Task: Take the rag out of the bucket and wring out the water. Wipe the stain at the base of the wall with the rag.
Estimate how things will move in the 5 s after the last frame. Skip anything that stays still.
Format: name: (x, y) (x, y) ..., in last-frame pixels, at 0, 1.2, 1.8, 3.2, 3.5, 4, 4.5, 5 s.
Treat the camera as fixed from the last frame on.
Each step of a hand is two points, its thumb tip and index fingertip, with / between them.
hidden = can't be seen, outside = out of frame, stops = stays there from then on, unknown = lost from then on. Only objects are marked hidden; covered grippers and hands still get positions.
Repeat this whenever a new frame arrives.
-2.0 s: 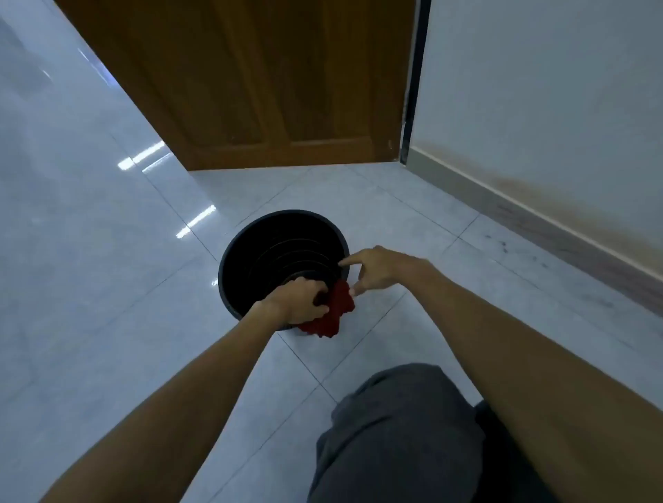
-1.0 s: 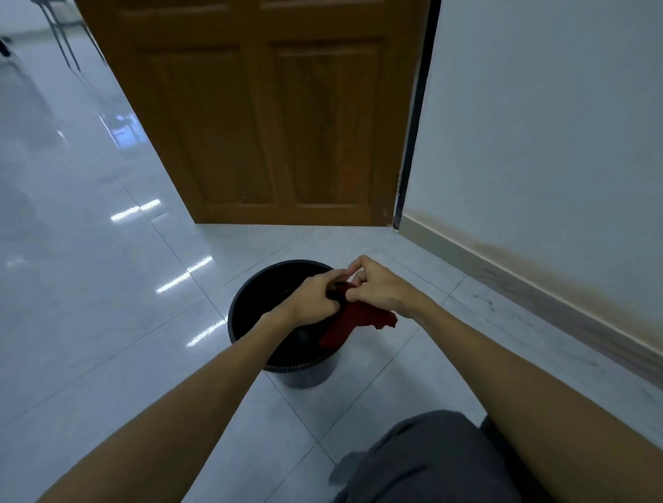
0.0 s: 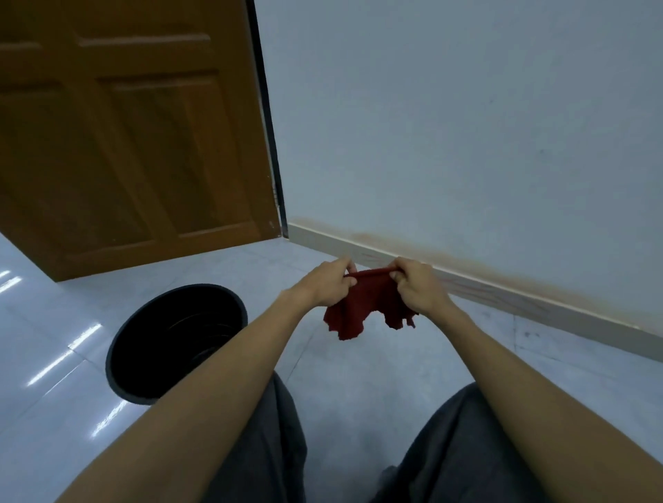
red rag: (369, 299) (356, 304) (365, 299) (365, 296) (366, 292) (354, 249) (354, 251) (373, 248)
left hand: (354, 277)/(353, 276) (345, 266)/(356, 272) (344, 270)/(344, 278) (350, 276)/(353, 279) (354, 276)/(352, 275) (339, 303)/(335, 297) stops
right hand: (396, 272)/(387, 276) (364, 291)/(356, 289) (376, 302)/(384, 296) (359, 274)/(354, 271) (366, 272)/(358, 275) (365, 255)/(361, 256) (356, 255)/(348, 253) (372, 252)/(365, 250)

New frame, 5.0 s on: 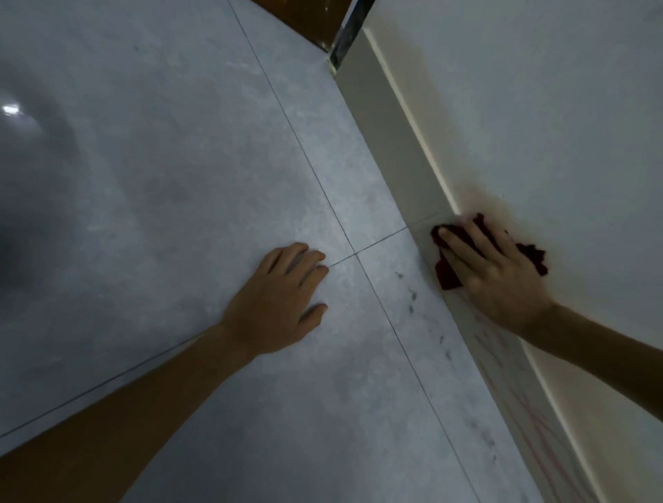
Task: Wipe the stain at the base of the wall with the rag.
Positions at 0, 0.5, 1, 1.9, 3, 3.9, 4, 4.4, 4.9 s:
red rag: (479, 250) (493, 277) (491, 305) (466, 239) (547, 394) (497, 359) (514, 392) (541, 397) outside
left hand: (319, 302)/(316, 268) (319, 301)/(315, 268) (319, 303)/(315, 269) (320, 303)/(314, 268) (369, 409)/(368, 339) (370, 411)/(358, 341) (378, 412)/(368, 343) (415, 472)/(404, 395) (413, 469)/(404, 394)
right hand: (471, 258)/(456, 235) (490, 288)/(464, 270) (494, 327)/(468, 296) (462, 251)/(443, 232) (553, 404)/(530, 374) (499, 376)/(479, 350) (522, 409)/(499, 388) (542, 409)/(526, 394) outside/(572, 488)

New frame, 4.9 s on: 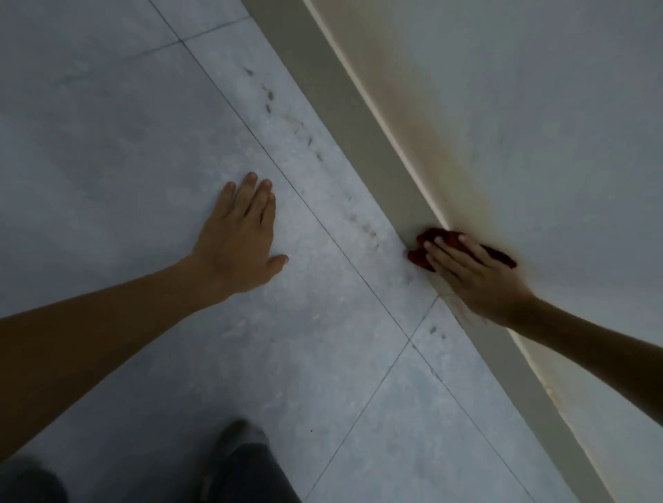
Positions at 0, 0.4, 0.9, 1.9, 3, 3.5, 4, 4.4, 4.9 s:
red rag: (452, 250) (362, 119) (471, 287) (435, 248) (480, 294) (505, 313) (439, 245) (360, 100) (332, 33)
left hand: (286, 250)/(267, 186) (288, 250)/(267, 185) (290, 267)/(280, 204) (321, 344)/(329, 284) (305, 330)/(308, 270) (289, 324)/(292, 267) (246, 281)/(238, 222) (222, 244)/(204, 186) (142, 228)/(108, 163)
right hand: (457, 269)/(437, 246) (362, 147)/(345, 112) (480, 302)/(463, 284) (439, 261)/(424, 250) (484, 297)/(473, 285) (512, 324)/(505, 320) (453, 256)/(442, 250) (368, 120)/(358, 115) (351, 49)/(331, 43)

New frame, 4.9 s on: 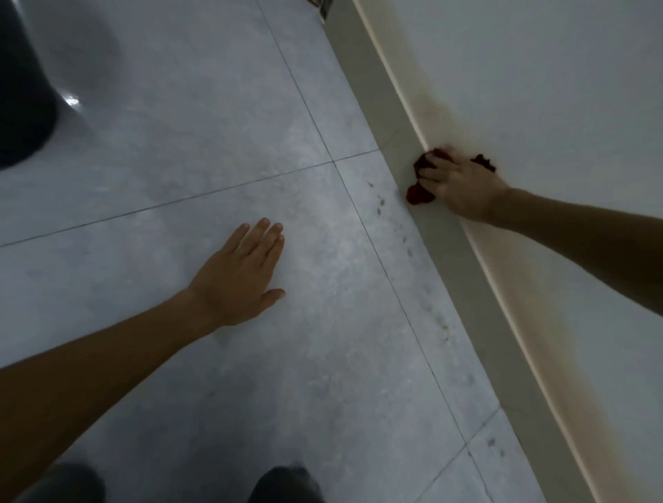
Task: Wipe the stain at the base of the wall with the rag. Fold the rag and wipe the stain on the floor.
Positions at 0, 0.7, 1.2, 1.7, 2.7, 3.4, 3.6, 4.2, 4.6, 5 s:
red rag: (441, 174) (407, 153) (332, 203) (253, 283) (269, 265) (248, 265) (247, 267) (260, 243) (275, 201) (250, 232)
left hand: (283, 285)/(272, 235) (284, 256)/(269, 216) (263, 272)/(256, 223) (222, 297)/(233, 264) (228, 275)/(243, 269) (245, 239)/(250, 233) (244, 243)/(248, 236) (251, 224)/(238, 218) (263, 177)/(274, 176) (240, 186)/(272, 179)
right hand: (455, 187)/(439, 180) (405, 164)/(408, 161) (354, 217)/(330, 201) (244, 304)/(260, 263) (290, 287)/(286, 273) (236, 292)/(262, 265) (218, 299)/(256, 265) (278, 245)/(281, 241) (270, 209)/(284, 190) (299, 231)/(298, 208)

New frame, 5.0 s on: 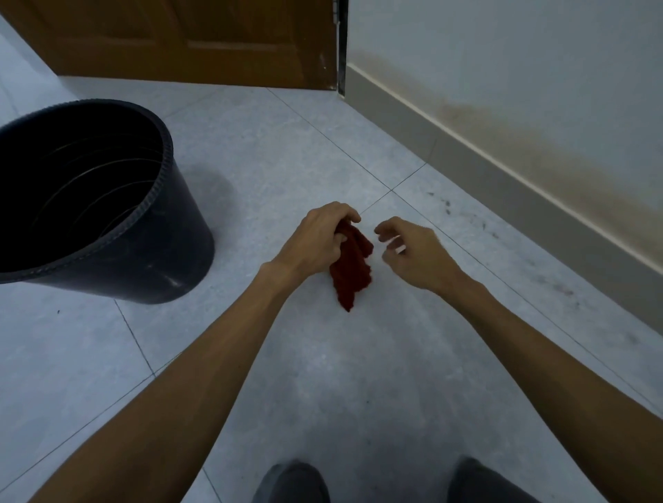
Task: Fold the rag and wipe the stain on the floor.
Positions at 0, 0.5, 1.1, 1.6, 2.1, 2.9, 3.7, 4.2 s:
red rag: (351, 263) (355, 267) (381, 246) (394, 271) (390, 270) (397, 266) (387, 195) (401, 252)
left hand: (333, 234)/(353, 220) (340, 240)/(357, 239) (346, 224)/(360, 218) (364, 302)/(371, 299) (363, 311)/(364, 296) (333, 220)/(323, 206) (336, 219)/(324, 202) (339, 218)/(325, 202)
right hand: (386, 249)/(379, 233) (359, 264)/(361, 248) (411, 219)/(397, 215) (426, 319)/(408, 301) (388, 277)/(396, 259) (375, 282)/(382, 248) (374, 200)/(382, 184) (394, 264)/(391, 239)

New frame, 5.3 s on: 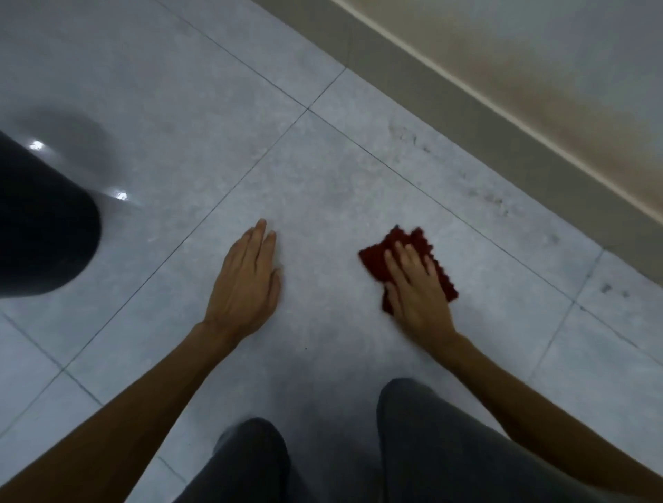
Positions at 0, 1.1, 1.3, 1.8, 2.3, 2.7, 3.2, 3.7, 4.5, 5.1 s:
red rag: (407, 269) (453, 272) (566, 406) (610, 352) (591, 327) (519, 275) (513, 258) (467, 217) (458, 172) (415, 141)
left hand: (274, 267)/(267, 233) (396, 287)/(397, 258) (409, 292)/(411, 263) (426, 295)/(423, 263) (421, 274)/(415, 241) (399, 251)/(390, 218) (409, 261)/(399, 223) (391, 254)/(379, 219) (350, 235)/(332, 203) (342, 206)/(322, 182)
right hand: (387, 283)/(388, 254) (446, 277)/(451, 254) (546, 407)/(559, 381) (606, 346)/(615, 335) (596, 318)/(596, 312) (511, 273)/(515, 256) (507, 256)/(518, 241) (459, 218)/(466, 203) (448, 155)/(461, 148) (407, 134)/(409, 124)

